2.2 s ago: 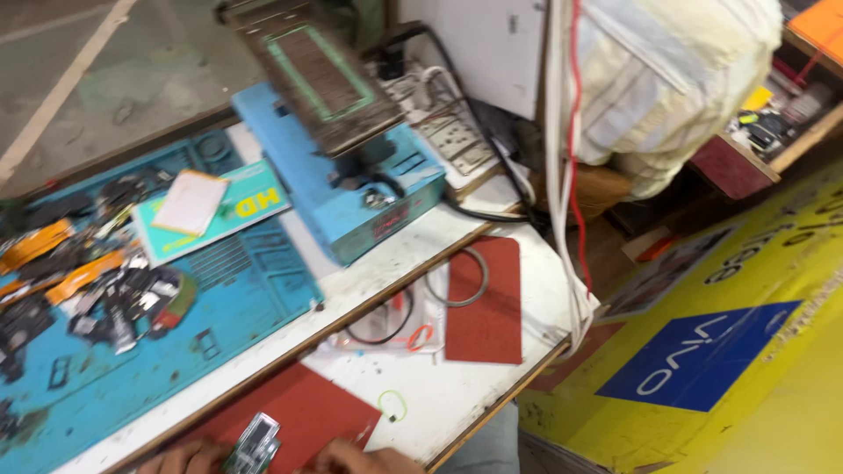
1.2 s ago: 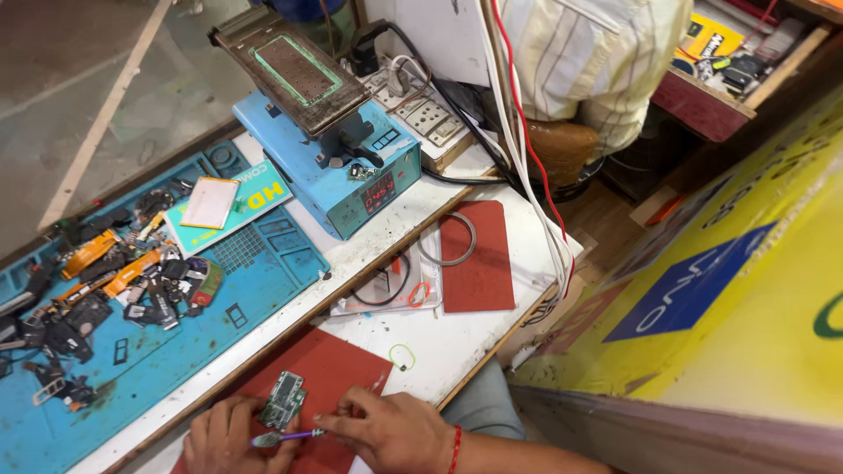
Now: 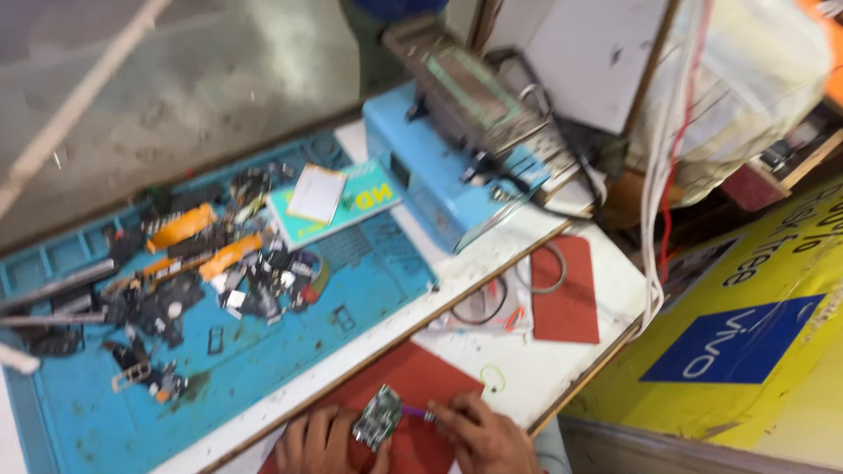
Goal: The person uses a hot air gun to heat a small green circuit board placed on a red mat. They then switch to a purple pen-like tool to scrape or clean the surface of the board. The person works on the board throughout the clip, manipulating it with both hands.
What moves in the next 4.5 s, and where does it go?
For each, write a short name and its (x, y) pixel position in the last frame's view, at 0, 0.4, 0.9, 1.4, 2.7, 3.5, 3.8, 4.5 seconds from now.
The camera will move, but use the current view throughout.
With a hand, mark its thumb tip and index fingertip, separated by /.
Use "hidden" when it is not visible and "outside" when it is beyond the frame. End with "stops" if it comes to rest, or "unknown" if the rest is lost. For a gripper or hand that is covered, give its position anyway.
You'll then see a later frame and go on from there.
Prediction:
purple toothbrush: (424, 415) (426, 416) (420, 393) (419, 404) (414, 398) (407, 439) (419, 414) (419, 413)
left hand: (379, 441)/(353, 419) (378, 453)/(355, 417) (387, 450)/(355, 422) (396, 455)/(362, 428) (387, 440)/(352, 413) (390, 443)/(358, 408) stops
right hand: (445, 442)/(432, 415) (447, 433)/(433, 406) (458, 432)/(425, 402) (466, 440)/(426, 412) (468, 427)/(422, 404) (459, 444)/(419, 414) (455, 444)/(416, 415) (453, 437)/(413, 409)

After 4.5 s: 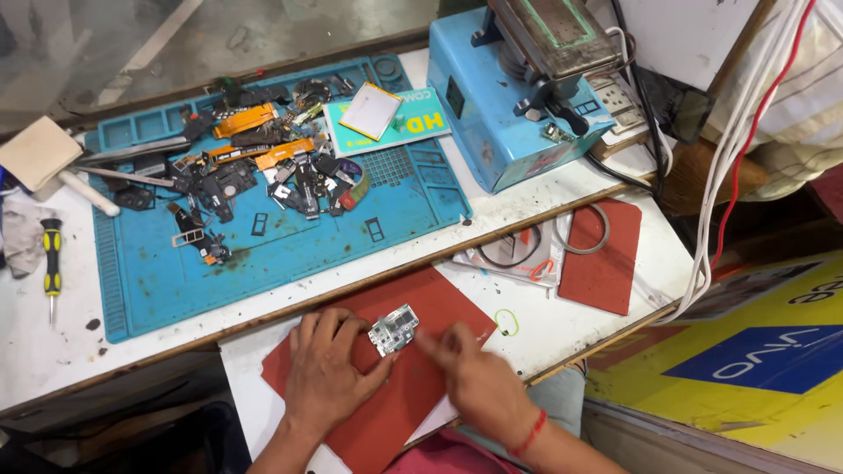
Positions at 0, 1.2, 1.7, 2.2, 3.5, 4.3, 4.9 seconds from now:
purple toothbrush: (419, 338) (420, 319) (407, 350) (393, 332) (424, 327) (404, 344) (419, 359)
left hand: (389, 357)/(365, 327) (386, 357)/(359, 331) (386, 362)/(356, 328) (385, 363)/(354, 323) (385, 360)/(359, 330) outside/(506, 437) outside
right hand: (447, 367)/(414, 333) (451, 363)/(417, 332) (458, 370)/(417, 337) (441, 366)/(406, 336) (454, 370)/(424, 334) (427, 378)/(412, 348) (443, 383)/(426, 356)

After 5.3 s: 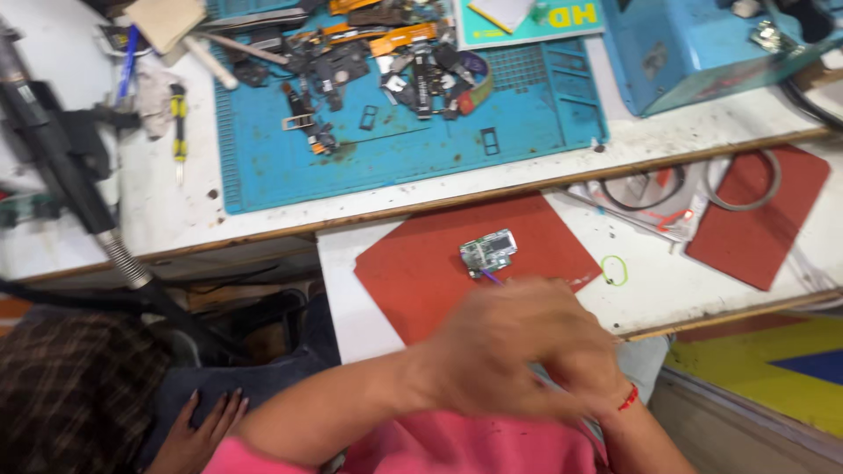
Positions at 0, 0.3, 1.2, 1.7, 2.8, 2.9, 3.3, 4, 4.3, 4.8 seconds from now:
small green circuit board: (487, 252) (490, 235) (478, 244) (483, 245) (487, 243) (487, 240) (486, 238) (481, 237) (481, 247) (477, 242)
purple toothbrush: (495, 279) (522, 246) (516, 279) (492, 280) (479, 257) (503, 279) (498, 266) (511, 265) (491, 276) (515, 245)
left hand: (587, 397)/(597, 362) (490, 273)/(474, 220) (475, 278)/(459, 241) (476, 281)/(457, 232) (477, 274)/(459, 222) (478, 273)/(459, 221) (478, 270)/(461, 237) (475, 269)/(457, 237) (472, 272)/(451, 239) (472, 272)/(448, 241)
right hand: (534, 324)/(513, 287) (552, 303)/(524, 258) (554, 319)/(527, 272) (550, 311)/(516, 265) (524, 311)/(499, 257) (531, 317)/(510, 264) (541, 316)/(515, 265) (537, 327)/(519, 270) (534, 312)/(508, 257) (532, 307)/(510, 253)

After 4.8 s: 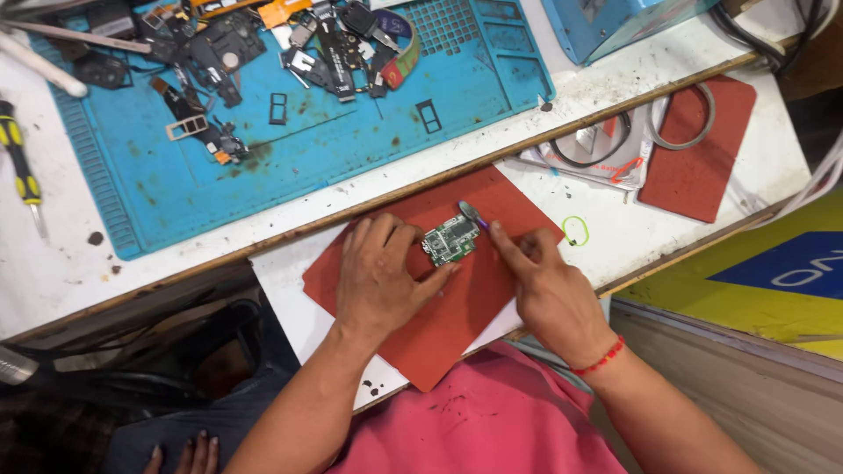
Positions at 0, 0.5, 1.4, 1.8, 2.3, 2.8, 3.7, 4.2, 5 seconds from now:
purple toothbrush: (487, 228) (480, 244) (487, 236) (482, 247) (489, 227) (482, 247) (474, 234) (463, 259) (490, 231)
right hand: (519, 288)/(485, 238) (526, 295)/(483, 248) (525, 289)/(486, 250) (524, 293)/(483, 256) (522, 279)/(484, 242) (524, 290)/(486, 251) (510, 273)/(472, 239) (521, 284)/(478, 244) (525, 276)/(484, 237)

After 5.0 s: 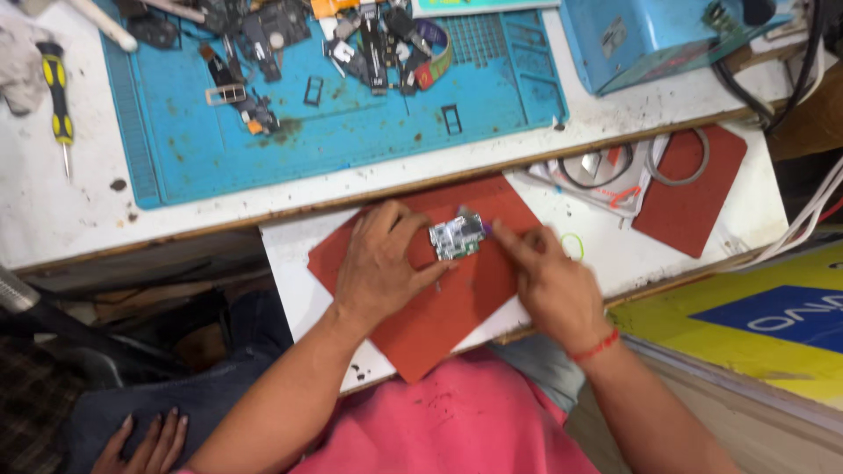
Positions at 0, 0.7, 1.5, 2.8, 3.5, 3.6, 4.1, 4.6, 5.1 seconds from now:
small green circuit board: (456, 237) (458, 236) (462, 225) (452, 230) (467, 224) (473, 221) (449, 224) (437, 230) (434, 229)
purple toothbrush: (490, 229) (485, 218) (456, 253) (494, 214) (463, 255) (477, 261) (520, 245) (457, 249) (455, 241)
left hand: (449, 265)/(427, 224) (449, 265)/(430, 226) (449, 257)/(431, 217) (443, 264)/(424, 225) (441, 262)/(422, 226) (440, 261)/(421, 226) (451, 269)/(423, 222) (441, 263)/(415, 232) (438, 263)/(409, 228)
right hand: (517, 277)/(484, 234) (521, 254)/(476, 222) (516, 254)/(464, 221) (521, 260)/(484, 226) (505, 274)/(461, 244) (513, 278)/(473, 247) (529, 276)/(523, 240) (496, 269)/(460, 234) (497, 261)/(458, 229)

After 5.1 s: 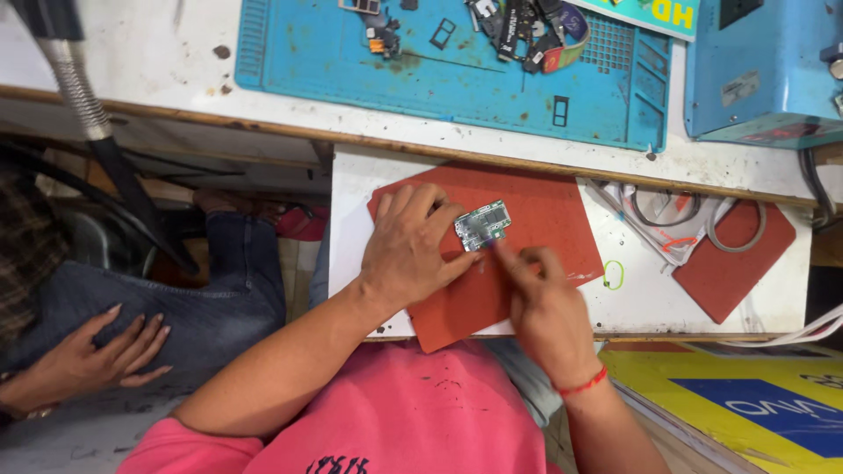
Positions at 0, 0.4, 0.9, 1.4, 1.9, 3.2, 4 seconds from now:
small green circuit board: (482, 225) (482, 224) (493, 212) (482, 225) (481, 223) (486, 218) (486, 218)
purple toothbrush: (495, 245) (504, 248) (481, 243) (513, 236) (523, 215) (494, 252) (500, 242)
right hand: (527, 280)/(505, 235) (526, 287)/(510, 240) (518, 286)/(494, 250) (527, 285)/(510, 238) (530, 263)/(515, 221) (531, 274)/(509, 232) (539, 275)/(516, 236)

